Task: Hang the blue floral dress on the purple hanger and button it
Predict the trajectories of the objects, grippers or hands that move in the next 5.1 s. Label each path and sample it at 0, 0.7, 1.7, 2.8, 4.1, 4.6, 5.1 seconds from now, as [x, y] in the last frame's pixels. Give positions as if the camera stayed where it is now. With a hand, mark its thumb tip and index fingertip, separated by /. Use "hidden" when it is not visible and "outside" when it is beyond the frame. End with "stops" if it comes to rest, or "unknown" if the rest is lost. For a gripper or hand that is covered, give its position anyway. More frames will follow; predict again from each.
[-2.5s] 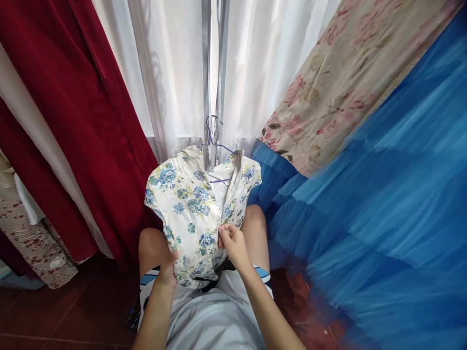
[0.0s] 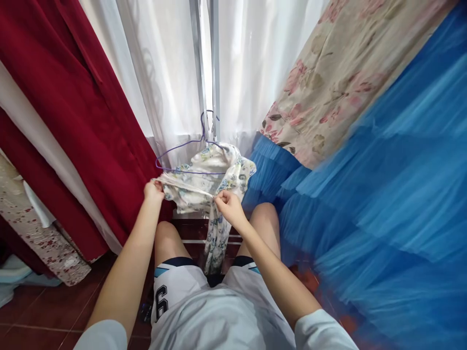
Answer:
blue floral dress: [215, 187] [218, 243] [217, 201] [212, 199] hidden [159, 225] [204, 191]
purple wire hanger: [204, 146] [204, 146] [204, 146] [204, 142] hidden [189, 165] [229, 128]
right hand: [216, 198]/[220, 203] [221, 217]/[219, 215] [230, 153]/[228, 152] unknown

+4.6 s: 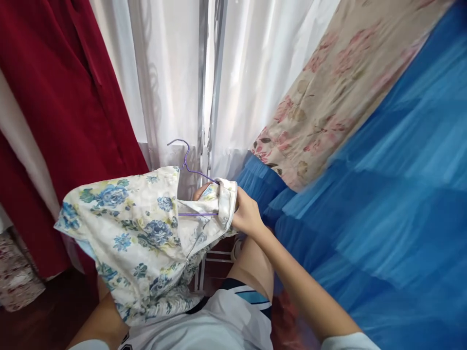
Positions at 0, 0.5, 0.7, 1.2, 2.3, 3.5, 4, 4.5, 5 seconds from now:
blue floral dress: [146, 238] [197, 204] [195, 213] [194, 209] [199, 218] [214, 217] [213, 207] [211, 217] [205, 199]
purple wire hanger: [187, 179] [226, 146] [215, 147] [215, 153] stops
right hand: [226, 208]/[228, 190] [251, 178]/[261, 168] [246, 175]/[254, 161] [246, 184]/[252, 170] [211, 236]/[214, 235] [215, 243]/[217, 254] [214, 169]/[214, 176] [221, 170]/[222, 177] [215, 194]/[217, 201]

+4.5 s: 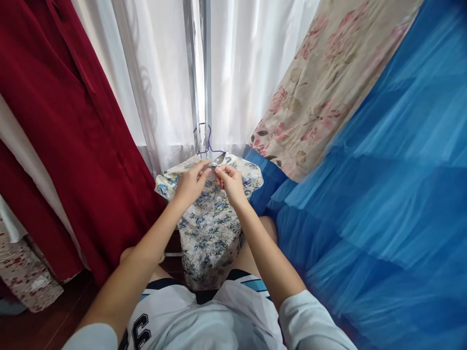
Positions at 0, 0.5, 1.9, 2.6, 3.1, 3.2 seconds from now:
blue floral dress: [209, 216] [203, 199] [228, 263] [199, 223] [198, 218] [199, 219]
purple wire hanger: [209, 151] [209, 151] [209, 151] [209, 151] [214, 166] [215, 166]
left hand: [208, 174]/[211, 171] [146, 157]/[151, 159] [209, 268]/[204, 268] [147, 191]/[150, 193] [174, 173]/[181, 176] [180, 172]/[187, 172]
right hand: [216, 169]/[218, 176] [212, 193]/[215, 200] [249, 229]/[239, 208] [216, 182]/[215, 182] [212, 189]/[217, 195] [213, 190]/[216, 194]

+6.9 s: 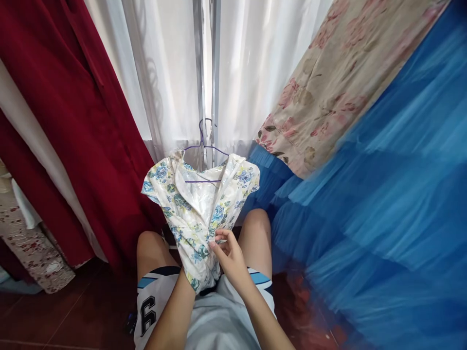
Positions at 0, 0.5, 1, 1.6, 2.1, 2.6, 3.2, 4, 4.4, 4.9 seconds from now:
blue floral dress: [197, 216] [196, 213] [200, 212] [205, 206] [214, 203] [207, 205] [209, 209] [205, 212] [201, 203] [203, 203]
right hand: [212, 243]/[216, 235] [211, 229]/[212, 234] [210, 238]/[213, 243] [212, 240]/[213, 232] [214, 246]/[214, 244] [223, 238]/[225, 242] [216, 239]/[222, 243] [208, 178]/[206, 186] [201, 159]/[200, 168] [207, 173]/[210, 180]

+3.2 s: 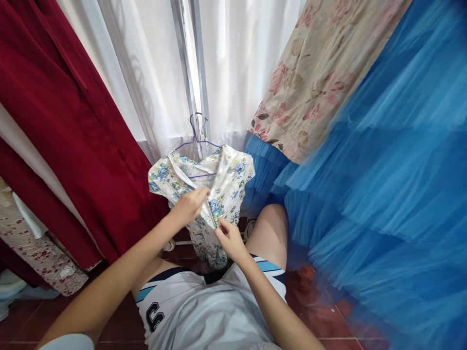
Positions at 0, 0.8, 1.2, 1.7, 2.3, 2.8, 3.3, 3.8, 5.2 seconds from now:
blue floral dress: [208, 202] [203, 206] [199, 197] [202, 197] [207, 210] [212, 248] [232, 218] [212, 210] [204, 195]
left hand: [203, 198]/[209, 195] [193, 153]/[194, 144] [191, 157]/[199, 148] [187, 143]/[188, 141] [173, 194]/[172, 192] [221, 205]/[223, 201] [237, 225]/[229, 209] [186, 209]/[189, 206] [157, 158]/[160, 154]
right hand: [218, 231]/[223, 234] [204, 173]/[203, 180] [194, 154]/[195, 164] [203, 167]/[206, 174] [224, 207]/[231, 212] [220, 224]/[218, 220] [225, 184]/[227, 185] [219, 145]/[222, 145] [220, 152]/[224, 158]

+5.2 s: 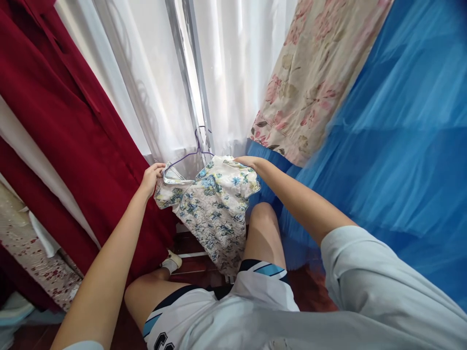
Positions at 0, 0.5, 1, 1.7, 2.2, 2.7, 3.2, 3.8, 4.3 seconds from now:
blue floral dress: [212, 204] [201, 211] [211, 210] [194, 223] [175, 236] [207, 206] [209, 210] [211, 214] [212, 213]
purple wire hanger: [197, 159] [200, 157] [200, 156] [198, 166] [196, 177] [218, 146] [211, 152] [214, 157] [214, 157]
left hand: [165, 172]/[167, 168] [171, 167]/[168, 171] [177, 164]/[176, 169] unknown
right hand: [225, 162]/[228, 167] [233, 158]/[230, 160] [233, 157]/[237, 163] [211, 215]/[196, 187] [228, 201]/[228, 166] [244, 172]/[245, 148] [248, 175]/[242, 149] [225, 233]/[227, 234] [226, 238]/[229, 244]

